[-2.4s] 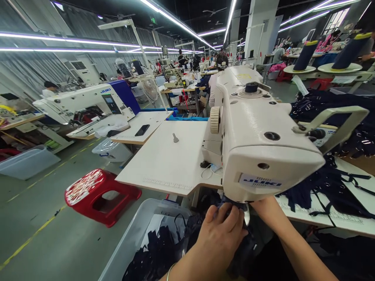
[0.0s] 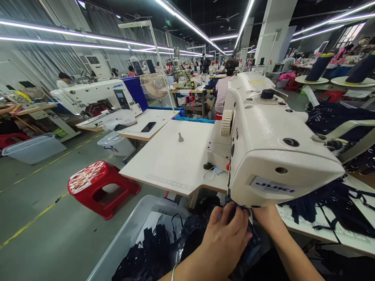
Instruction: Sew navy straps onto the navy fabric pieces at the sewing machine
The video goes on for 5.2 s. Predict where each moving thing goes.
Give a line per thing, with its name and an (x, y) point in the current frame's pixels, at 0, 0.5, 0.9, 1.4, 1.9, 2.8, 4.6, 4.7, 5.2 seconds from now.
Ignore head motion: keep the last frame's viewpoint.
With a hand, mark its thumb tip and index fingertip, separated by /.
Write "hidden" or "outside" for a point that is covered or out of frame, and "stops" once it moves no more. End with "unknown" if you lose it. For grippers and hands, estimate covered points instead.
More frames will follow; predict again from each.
navy patterned fabric piece: (226, 233) (227, 230) (241, 235) (245, 241) (238, 255) (239, 241) (259, 244) (257, 250) (215, 219)
left hand: (250, 232)/(249, 212) (250, 232)/(250, 213) (246, 227)/(246, 211) (248, 231)/(255, 217) (242, 245)/(231, 261) (247, 232)/(248, 216) (257, 260)/(248, 218) (235, 240)/(237, 215) (214, 219)/(226, 206)
right hand: (246, 195)/(240, 194) (242, 195)/(236, 193) (251, 193)/(243, 186) (256, 231)/(252, 237) (255, 233)/(246, 229) (251, 207)/(254, 209) (313, 243)/(325, 260) (304, 236)/(317, 253) (247, 211)/(250, 209)

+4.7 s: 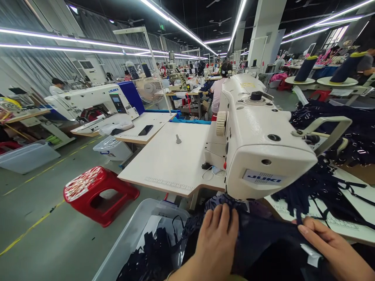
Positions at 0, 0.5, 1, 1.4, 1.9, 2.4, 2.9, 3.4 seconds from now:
navy patterned fabric piece: (255, 242) (214, 215) (213, 214) (212, 211) stops
left hand: (234, 234)/(235, 210) (214, 216)/(224, 202) (233, 229)/(240, 217) (231, 225)/(239, 212) (233, 225)/(239, 210) (234, 223)/(240, 209) (235, 224)/(241, 209) (231, 222)/(236, 208)
right hand: (296, 226)/(310, 241) (244, 205)/(247, 204) (251, 208)/(249, 205) (248, 206)/(239, 204) (248, 204)/(239, 200) (247, 203)/(241, 206) (247, 203)/(240, 203) (246, 203)/(241, 206)

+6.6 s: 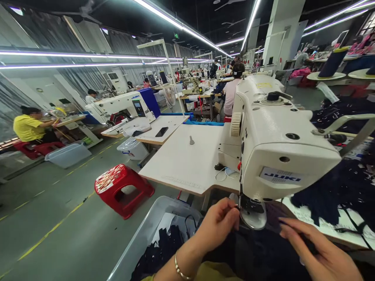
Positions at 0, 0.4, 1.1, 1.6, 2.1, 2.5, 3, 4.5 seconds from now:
navy patterned fabric piece: (249, 248) (253, 247) (262, 254) (261, 259) (265, 260) (268, 258) (256, 259) (243, 228)
navy strap with metal slider: hidden hidden hidden hidden hidden hidden (296, 251) (270, 208)
left hand: (236, 205)/(236, 212) (252, 227)/(255, 229) (261, 236)/(263, 234) (264, 245)/(262, 248) (274, 262)/(270, 252) (275, 263)/(271, 260) (270, 256)/(270, 257) (253, 232)/(265, 222)

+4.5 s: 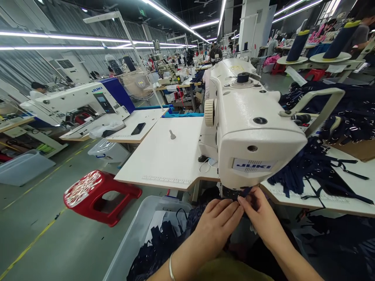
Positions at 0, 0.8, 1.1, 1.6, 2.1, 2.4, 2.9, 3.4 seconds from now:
navy patterned fabric piece: (226, 219) (222, 214) (221, 218) (218, 224) (220, 224) (219, 225) (220, 218) (215, 213)
navy strap with metal slider: (249, 194) (245, 195) (249, 198) (271, 220) (278, 231) (269, 222) (246, 193) hidden
left hand: (234, 221)/(245, 209) (242, 225)/(247, 212) (247, 215)/(242, 205) (244, 219)/(249, 216) (241, 223)/(246, 218) (249, 233)/(246, 223) (231, 221)/(242, 209) (241, 218)/(241, 202)
right hand: (240, 196)/(241, 193) (242, 197)/(245, 201) (246, 207)/(244, 210) (254, 221)/(255, 228) (253, 228)/(252, 229) (252, 221)/(253, 224) (239, 198)/(240, 194) (242, 183)/(239, 187)

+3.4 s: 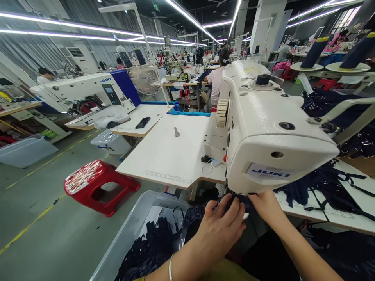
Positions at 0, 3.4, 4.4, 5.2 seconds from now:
navy patterned fabric piece: hidden outside (221, 232) (240, 217)
left hand: (243, 223)/(244, 207) (213, 222)/(213, 221) (250, 247)/(250, 248) (231, 214)/(231, 204)
right hand: (246, 188)/(242, 191) outside (238, 245)/(231, 242) (247, 202)/(249, 204)

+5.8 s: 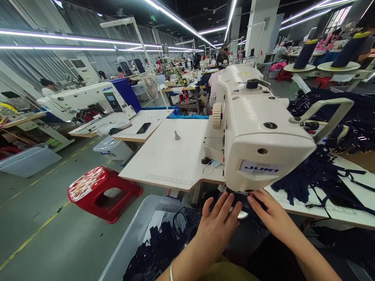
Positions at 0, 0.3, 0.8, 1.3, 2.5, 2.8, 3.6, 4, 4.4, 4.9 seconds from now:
right hand: (248, 197)/(242, 192) (246, 194)/(239, 192) (247, 194)/(240, 196) (249, 198)/(240, 191) (251, 196)/(254, 202) (249, 198)/(246, 198) (246, 194)/(242, 201) (246, 194)/(244, 203) (246, 195)/(243, 201) (246, 195)/(244, 193)

